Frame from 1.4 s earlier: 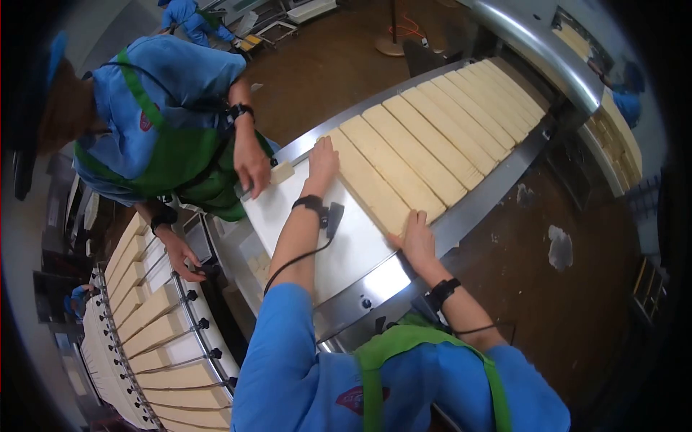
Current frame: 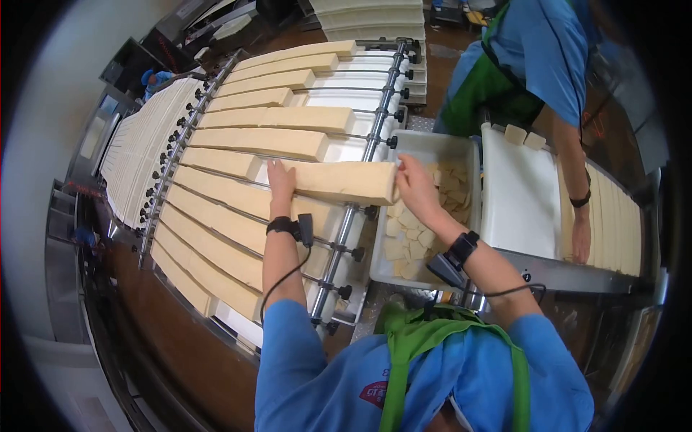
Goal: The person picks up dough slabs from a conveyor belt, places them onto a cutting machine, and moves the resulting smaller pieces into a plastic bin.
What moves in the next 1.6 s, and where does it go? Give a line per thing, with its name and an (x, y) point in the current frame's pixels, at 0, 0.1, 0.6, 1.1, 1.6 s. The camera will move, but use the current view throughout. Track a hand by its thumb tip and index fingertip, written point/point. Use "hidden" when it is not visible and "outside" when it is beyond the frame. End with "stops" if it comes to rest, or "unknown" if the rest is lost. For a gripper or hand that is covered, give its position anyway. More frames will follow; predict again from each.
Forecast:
long pale dough slab: (333, 180) (315, 178) (273, 169) (300, 172) (300, 172)
long pale dough slab: (582, 215) (582, 215) (582, 215) (568, 209) (556, 211)
left hand: (292, 165)/(276, 158) (309, 164)/(290, 152) (342, 185)/(334, 166) (547, 203)/(553, 190) (569, 172)/(570, 160)
right hand: (398, 174)/(400, 155) (370, 178)/(372, 159) (438, 208)/(443, 188) (576, 253)/(590, 253) (574, 253)/(587, 252)

